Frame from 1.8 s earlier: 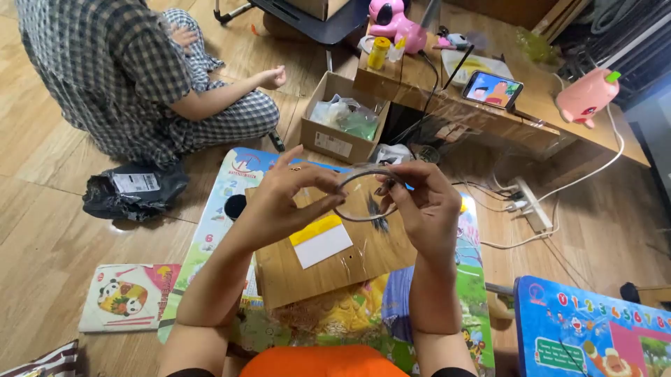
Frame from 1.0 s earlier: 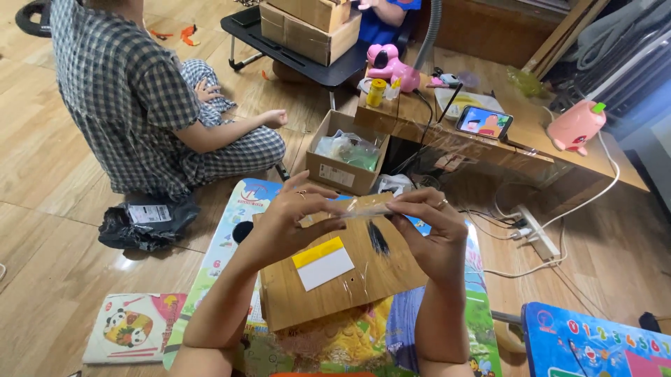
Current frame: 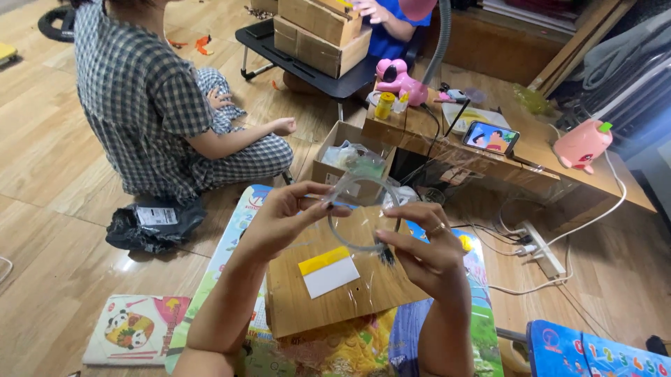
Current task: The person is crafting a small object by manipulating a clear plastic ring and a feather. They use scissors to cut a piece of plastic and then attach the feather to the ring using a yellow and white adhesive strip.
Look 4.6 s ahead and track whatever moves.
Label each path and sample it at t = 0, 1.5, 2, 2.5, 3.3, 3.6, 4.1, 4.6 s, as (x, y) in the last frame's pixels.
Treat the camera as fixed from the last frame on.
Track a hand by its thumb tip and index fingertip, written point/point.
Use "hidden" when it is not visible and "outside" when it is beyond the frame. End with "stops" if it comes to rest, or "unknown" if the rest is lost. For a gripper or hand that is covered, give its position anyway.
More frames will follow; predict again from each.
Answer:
clear plastic ring roll of thin grey tape: (364, 213) (344, 221) (285, 223) (276, 221) (306, 201) (332, 220) (361, 223) (364, 225)
left hand: (328, 206)/(340, 189) (328, 205)/(333, 203) (272, 211)/(269, 196) (259, 194)/(263, 190) (328, 180)/(332, 171) (331, 178)/(351, 179) (340, 209)/(346, 201) (341, 207)/(347, 200)
right hand: (394, 232)/(381, 238) (358, 247)/(366, 244) (388, 196)/(426, 139) outside (391, 236)/(385, 187) (361, 225)/(360, 208) (388, 231)/(391, 212) (400, 230)/(398, 223)

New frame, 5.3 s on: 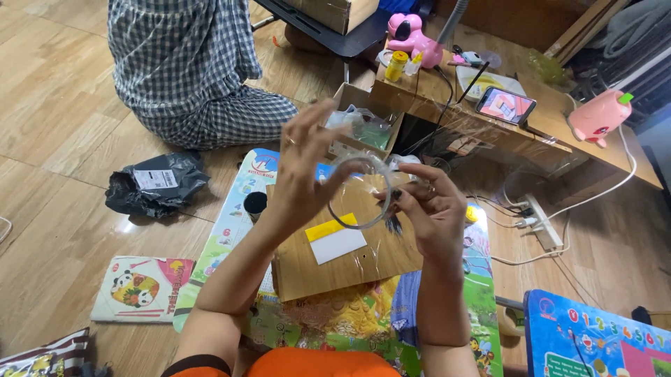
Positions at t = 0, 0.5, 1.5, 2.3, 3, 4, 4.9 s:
clear plastic ring roll of thin grey tape: (360, 193) (387, 196) (386, 182) (375, 184) (373, 187) (378, 174) (375, 183)
left hand: (361, 166)/(350, 132) (384, 191)/(378, 195) (279, 141)/(272, 115) (255, 139)/(247, 117) (372, 195)/(370, 185) (377, 204)/(381, 198) (382, 225)/(368, 223)
right hand: (397, 191)/(403, 165) (393, 188)/(401, 160) (418, 181)/(411, 170) (406, 178)/(393, 173) (388, 194)/(379, 178) (401, 196)/(393, 181) (395, 188)/(389, 184)

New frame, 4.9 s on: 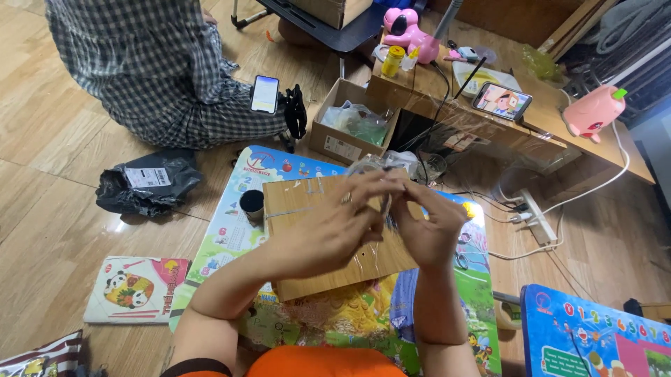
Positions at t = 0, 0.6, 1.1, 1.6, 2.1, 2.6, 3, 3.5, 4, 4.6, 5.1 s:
clear plastic ring roll of thin grey tape: (377, 184) (375, 188) (380, 186) (359, 221) (359, 216) (349, 219) (360, 217) (357, 197) (346, 203) (349, 247) (369, 263)
left hand: (385, 228)/(372, 226) (375, 220)/(378, 197) (379, 223)/(385, 216) (374, 203)/(372, 201) (372, 197)/(372, 197) (365, 189)/(377, 195) (367, 197)/(374, 200) (319, 182)/(327, 183) (313, 180)/(321, 176) (364, 201)/(367, 195) (322, 218)/(323, 213)
right hand: (398, 189)/(392, 186) (408, 191)/(403, 178) (402, 194)/(399, 182) (386, 197)/(384, 183) (337, 231)/(366, 174) (379, 202)/(379, 202) (385, 206)/(381, 215) (384, 200)/(386, 208) (363, 201)/(382, 191) (349, 243)/(338, 218) (358, 242)/(361, 232)

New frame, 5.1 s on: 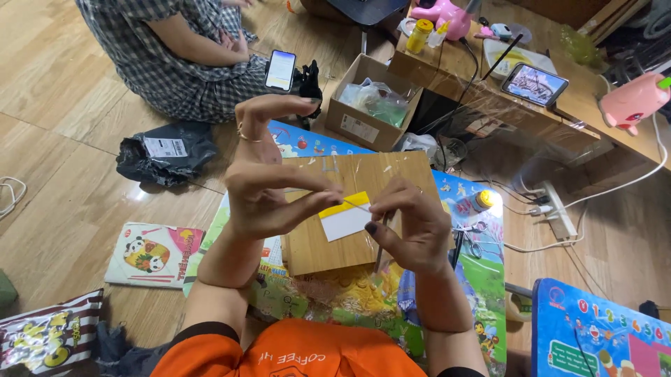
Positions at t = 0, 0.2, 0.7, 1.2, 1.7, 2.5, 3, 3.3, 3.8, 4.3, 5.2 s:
clear plastic ring roll of thin grey tape: (382, 243) (382, 247) (380, 224) (414, 219) (411, 213) (402, 238) (398, 292) (411, 291) (423, 290) (418, 294) (413, 297)
small metal scissors: (471, 240) (471, 240) (471, 240) (471, 240) (471, 240) (471, 240) (471, 240) (471, 240) (471, 240) (476, 235) (492, 243)
left hand: (336, 192)/(336, 186) (325, 196)/(328, 184) (307, 176)/(303, 160) (292, 176)/(290, 172) (298, 200)/(300, 204) (298, 235)/(298, 236) (356, 262)/(358, 267) (411, 255)/(408, 260) (439, 269)/(434, 269) (432, 282)/(429, 282) (426, 266)/(426, 267)
right hand: (370, 221)/(374, 211) (373, 225)/(376, 220) (368, 214)/(368, 210) (397, 201)/(398, 204) (377, 202)/(374, 204) (378, 241)/(398, 235) (406, 303)/(384, 289) (427, 291)/(421, 261) (488, 264)/(482, 245) (485, 241)/(476, 230) (493, 247)/(487, 228)

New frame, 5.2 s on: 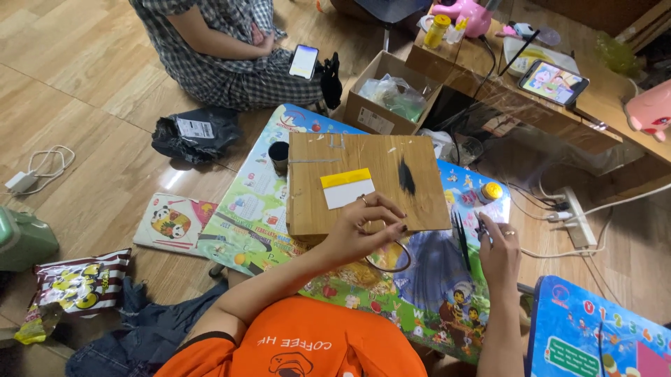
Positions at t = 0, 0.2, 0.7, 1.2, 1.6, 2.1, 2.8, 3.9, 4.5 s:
small metal scissors: (483, 229) (484, 222) (483, 226) (490, 227) (490, 232) (441, 258) (414, 255) (438, 255) (430, 255)
left hand: (402, 228)/(402, 229) (404, 229)/(403, 230) (406, 231)/(408, 234) (409, 235)/(411, 235) (401, 224)/(401, 222) (413, 225)/(411, 226) (421, 238)/(425, 240) (369, 200)/(369, 203) (343, 203)/(346, 204)
right hand: (486, 236)/(481, 216) (479, 234)/(487, 215) (475, 234)/(497, 215) (486, 233)/(505, 223) (487, 238)/(506, 220) (444, 273)/(450, 243) (422, 271)/(424, 246) (442, 275)/(443, 250) (375, 242)/(369, 216)

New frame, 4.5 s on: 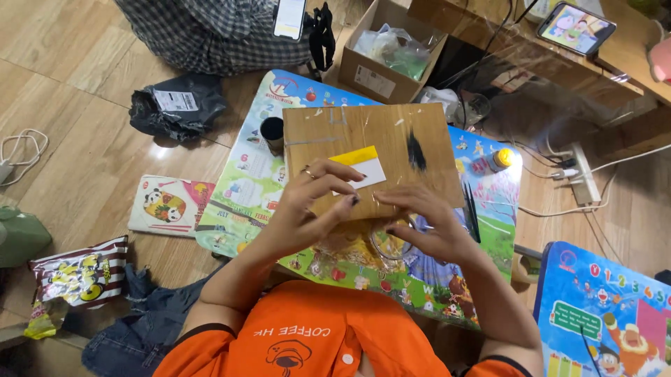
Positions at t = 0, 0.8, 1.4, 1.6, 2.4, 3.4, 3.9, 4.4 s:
cut strip of thin grey tape: (366, 201) (349, 159) (334, 166) (332, 165) (337, 166) (336, 189) (332, 169) (334, 164)
left hand: (352, 197)/(355, 198) (325, 161)/(324, 162) (276, 154)/(274, 164) (308, 173)/(309, 146) (304, 156)/(305, 157) (308, 204)/(311, 199) (300, 169)/(305, 167) (304, 160)/(308, 163)
right hand: (387, 230)/(379, 202) (375, 158)/(368, 151) (366, 169)/(356, 163) (364, 166)/(351, 161) (373, 171)/(369, 154) (373, 181)/(365, 178) (362, 173)/(353, 164) (366, 166)/(355, 159)

